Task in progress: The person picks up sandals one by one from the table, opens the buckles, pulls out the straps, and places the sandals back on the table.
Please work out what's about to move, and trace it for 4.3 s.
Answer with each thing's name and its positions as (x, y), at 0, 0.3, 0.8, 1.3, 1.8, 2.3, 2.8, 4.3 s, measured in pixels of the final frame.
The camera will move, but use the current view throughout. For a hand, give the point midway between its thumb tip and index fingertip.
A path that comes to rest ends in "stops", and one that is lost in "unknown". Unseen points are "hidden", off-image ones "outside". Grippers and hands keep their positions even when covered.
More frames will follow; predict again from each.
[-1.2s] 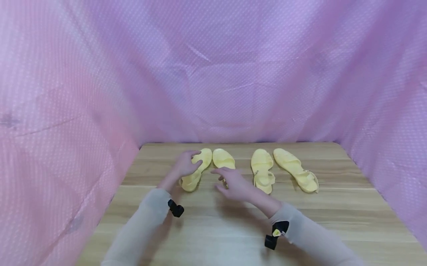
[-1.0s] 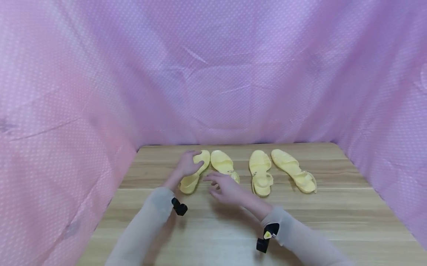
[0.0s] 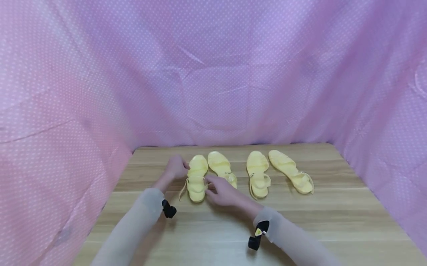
pale yellow sandal: (197, 177) (201, 185) (212, 198) (221, 210) (222, 215) (222, 216) (219, 212) (219, 209)
left hand: (185, 172) (193, 174) (196, 191) (199, 209) (201, 216) (217, 224) (226, 232) (223, 226)
right hand: (203, 191) (212, 197) (230, 204) (244, 214) (248, 219) (243, 223) (229, 229) (223, 222)

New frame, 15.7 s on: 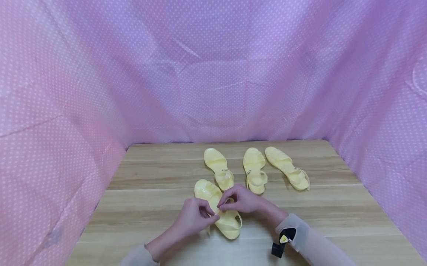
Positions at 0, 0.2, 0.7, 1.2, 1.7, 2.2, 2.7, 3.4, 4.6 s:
right hand: (217, 212) (216, 212) (217, 214) (218, 216) (219, 219) (219, 219) (219, 222) (218, 223) (217, 218)

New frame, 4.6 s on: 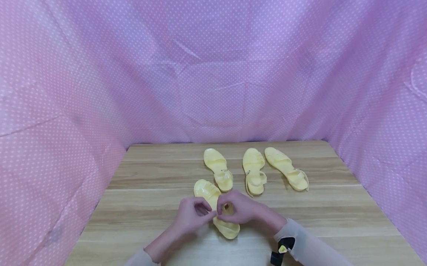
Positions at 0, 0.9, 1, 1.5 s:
pale yellow sandal: (216, 208) (199, 200) (193, 194) (183, 178)
left hand: (212, 214) (193, 178) (190, 173) (187, 162)
right hand: (216, 218) (202, 220) (194, 213) (174, 198)

